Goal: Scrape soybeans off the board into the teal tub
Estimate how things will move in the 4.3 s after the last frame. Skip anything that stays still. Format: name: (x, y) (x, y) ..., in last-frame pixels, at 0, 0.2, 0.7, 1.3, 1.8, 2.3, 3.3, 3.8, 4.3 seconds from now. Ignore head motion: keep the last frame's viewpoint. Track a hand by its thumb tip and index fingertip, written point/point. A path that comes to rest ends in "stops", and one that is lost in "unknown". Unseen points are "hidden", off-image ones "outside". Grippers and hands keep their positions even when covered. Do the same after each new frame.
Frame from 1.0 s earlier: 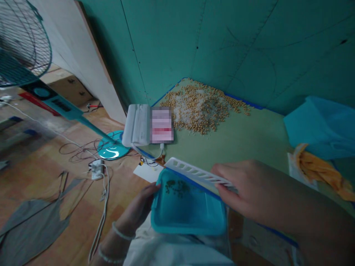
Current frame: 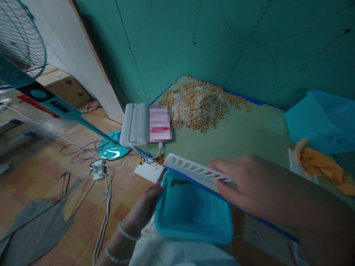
white slotted plastic scraper: (199, 171) (199, 171) (198, 172) (213, 158) (240, 123) (231, 126) (233, 130) (232, 131) (230, 133)
teal plastic tub: (194, 211) (202, 217) (199, 212) (201, 215) stops
left hand: (166, 187)/(172, 184) (173, 191)/(179, 187) (171, 191)/(177, 187) (170, 190)/(177, 188) (175, 188)/(182, 183) stops
right hand: (219, 180)/(216, 182) (219, 180)/(213, 178) (219, 181)/(213, 181) (240, 162)/(225, 161) (260, 125)/(249, 123) (247, 129)/(239, 129) (247, 132)/(242, 132) (246, 133)/(241, 133) (246, 135)/(240, 136)

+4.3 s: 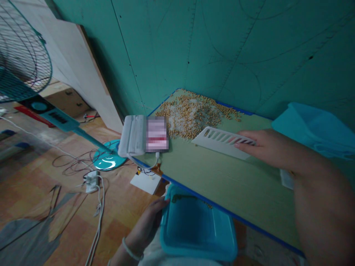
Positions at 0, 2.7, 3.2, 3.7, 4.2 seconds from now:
white slotted plastic scraper: (224, 143) hidden (219, 132) (217, 135) (215, 136)
teal plastic tub: (198, 227) (205, 224) (205, 227) stops
left hand: (173, 199)/(179, 194) (180, 197)/(188, 192) (178, 195)/(185, 192) unknown

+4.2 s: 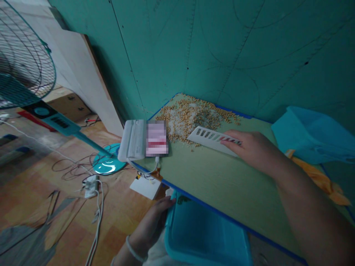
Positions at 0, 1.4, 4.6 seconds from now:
white slotted plastic scraper: (215, 140) (214, 142) (224, 143)
right hand: (224, 142)/(220, 138) (225, 144)/(221, 141) (233, 141)/(230, 141)

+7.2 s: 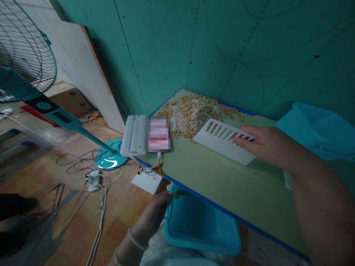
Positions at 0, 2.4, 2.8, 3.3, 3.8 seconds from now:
white slotted plastic scraper: (226, 141) hidden (221, 135) (218, 139) (221, 141)

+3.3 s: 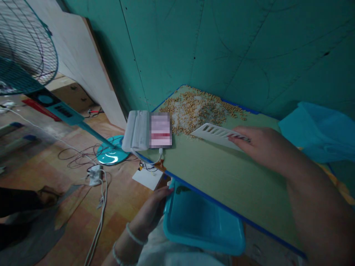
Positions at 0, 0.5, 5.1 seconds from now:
white slotted plastic scraper: (221, 137) (223, 138) (210, 172)
left hand: (173, 190)/(181, 186) (174, 190)/(182, 186) (171, 186)/(177, 179)
right hand: (233, 138)/(229, 137) (235, 140)/(230, 138) (223, 179)/(225, 189)

